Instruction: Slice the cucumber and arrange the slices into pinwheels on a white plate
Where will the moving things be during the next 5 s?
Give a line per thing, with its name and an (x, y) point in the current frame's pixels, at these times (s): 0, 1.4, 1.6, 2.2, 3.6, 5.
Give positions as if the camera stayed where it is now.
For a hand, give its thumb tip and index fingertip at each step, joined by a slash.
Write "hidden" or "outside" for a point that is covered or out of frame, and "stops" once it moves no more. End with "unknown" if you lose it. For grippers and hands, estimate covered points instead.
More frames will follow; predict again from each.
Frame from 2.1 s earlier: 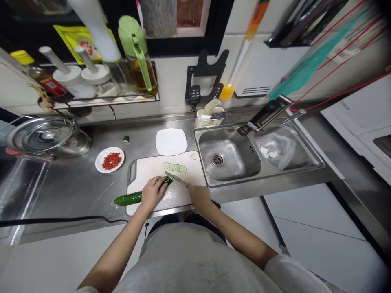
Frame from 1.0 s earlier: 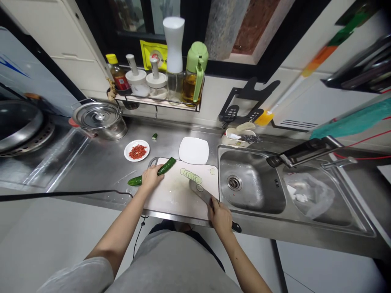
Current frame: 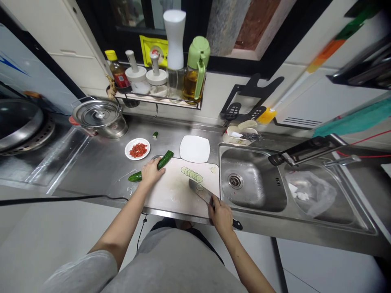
black-handled kitchen knife: (206, 195) (204, 201) (207, 203) (205, 200) (185, 200) (186, 205)
round cucumber slice: (199, 187) (184, 187) (176, 187) stops
left hand: (164, 168)/(160, 157) (181, 185)/(181, 186) (173, 185)/(175, 185) (171, 184)/(174, 181) stops
right hand: (211, 204)/(214, 196) (209, 209)/(209, 197) (212, 211)/(213, 200) (212, 210)/(212, 199) (192, 209)/(192, 209) (196, 219)/(193, 215)

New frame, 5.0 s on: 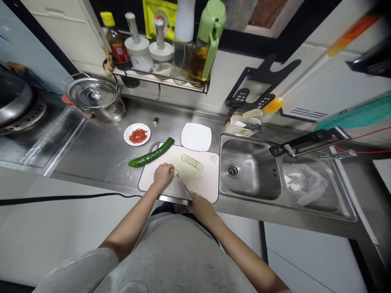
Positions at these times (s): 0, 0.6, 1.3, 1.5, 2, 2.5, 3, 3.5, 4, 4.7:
black-handled kitchen knife: (187, 190) (201, 191) (198, 187) (197, 187) (209, 183) (219, 181) (217, 180) (200, 181) (191, 183) (190, 183)
round cucumber slice: (176, 173) (176, 172) (162, 172) stops
round cucumber slice: hidden hidden hidden hidden hidden (201, 167) (196, 170) (181, 172) stops
left hand: (172, 171)/(174, 169) (173, 171)/(174, 170) (158, 171)/(161, 169) (156, 170)/(158, 168) (172, 167)/(173, 163) (200, 167)/(200, 165) (194, 168)/(197, 168) (177, 169)/(179, 167) stops
right hand: (196, 204)/(193, 200) (207, 200)/(206, 199) (203, 195)/(202, 195) (203, 195)/(202, 194) (212, 192)/(211, 190) (221, 191)/(219, 188) (219, 188)/(217, 187) (206, 190)/(205, 187) (198, 191)/(197, 191) (197, 190)/(195, 190)

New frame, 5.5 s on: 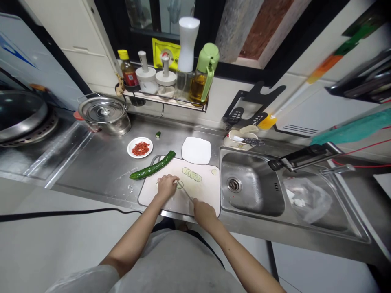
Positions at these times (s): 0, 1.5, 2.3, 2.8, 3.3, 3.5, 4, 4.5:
black-handled kitchen knife: (189, 197) (203, 202) (200, 202) (208, 200) (219, 201) (218, 202) (206, 202) (192, 201)
round cucumber slice: (180, 185) (179, 185) (160, 185) stops
round cucumber slice: hidden hidden hidden hidden (200, 179) (200, 180) (183, 187) (181, 187)
left hand: (175, 183)/(179, 180) (177, 183)/(179, 182) (157, 183)/(158, 181) (180, 183)/(181, 181) (198, 179)/(197, 176) (197, 178)/(199, 178) (180, 184)/(184, 182) (176, 185)/(179, 183)
right hand: (198, 207)/(194, 204) (208, 210)/(206, 209) (205, 210)/(204, 208) (212, 209)/(211, 206) (223, 212)/(221, 209) (222, 211)/(221, 208) (211, 210)/(210, 209) (198, 210)/(198, 210)

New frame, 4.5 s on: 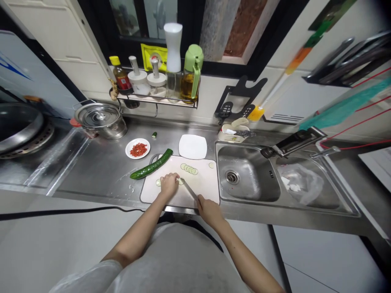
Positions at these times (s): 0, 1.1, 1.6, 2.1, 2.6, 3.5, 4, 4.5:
black-handled kitchen knife: (192, 193) (191, 192) (190, 190) (194, 195) (198, 199) (199, 198) (215, 189) (217, 191)
round cucumber slice: (181, 181) (181, 181) (181, 181) (182, 182) (176, 183) (158, 181) stops
left hand: (176, 180)/(179, 179) (176, 180)/(179, 178) (177, 180)/(179, 178) (179, 179)/(179, 178) (175, 182)/(176, 181) (161, 179)/(161, 178) (194, 171)/(194, 167) (194, 170)/(195, 171)
right hand: (198, 200)/(199, 201) (198, 200)/(196, 199) (201, 202)/(196, 199) (206, 209)/(201, 206) (206, 207)/(201, 205) (205, 205)/(203, 205) (218, 198)/(218, 197) (220, 200)/(219, 199)

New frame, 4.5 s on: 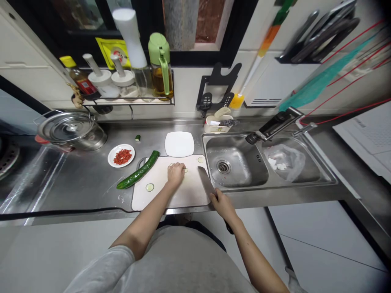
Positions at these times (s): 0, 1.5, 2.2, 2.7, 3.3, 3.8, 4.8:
black-handled kitchen knife: (208, 186) (179, 191) (179, 190) (178, 190) (180, 192) (187, 197) (187, 197)
round cucumber slice: (185, 170) (167, 182) (168, 181) (168, 182) (168, 181) (169, 181) (151, 186)
left hand: (183, 169)/(185, 169) (162, 180)/(164, 179) (163, 179)/(164, 179) (163, 179)/(164, 179) (163, 180)/(164, 179) (163, 182)/(166, 180) (147, 187)/(148, 185)
right hand: (212, 194)/(212, 193) (186, 197)/(187, 198) (186, 197)/(187, 197) (188, 198)/(186, 197) (193, 203)/(188, 199) (198, 207)/(195, 206) (196, 205)/(194, 204)

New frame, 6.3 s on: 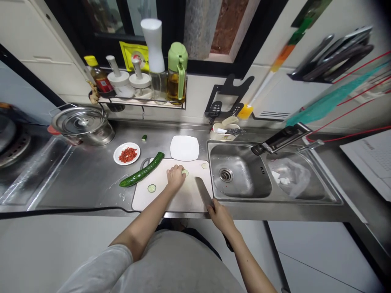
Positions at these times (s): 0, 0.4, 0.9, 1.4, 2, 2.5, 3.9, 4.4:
black-handled kitchen knife: (206, 196) (206, 196) (195, 196) (182, 195) (180, 195) (180, 194) (188, 202) (192, 205)
round cucumber slice: (185, 173) (183, 174) (172, 185) (171, 185) (171, 185) (171, 185) (173, 187) (172, 188)
left hand: (184, 172)/(183, 171) (182, 173)/(183, 173) (167, 184)/(170, 182) (166, 184)/(168, 181) (166, 184)/(169, 182) (166, 184)/(169, 182) (170, 185)/(169, 184) (168, 187)/(171, 186)
right hand: (210, 205)/(210, 201) (210, 204)/(210, 202) (200, 204)/(201, 203) (189, 204)/(189, 204) (189, 204)/(187, 203) (191, 205)/(187, 202) (201, 215)/(195, 212) (202, 215)/(199, 215)

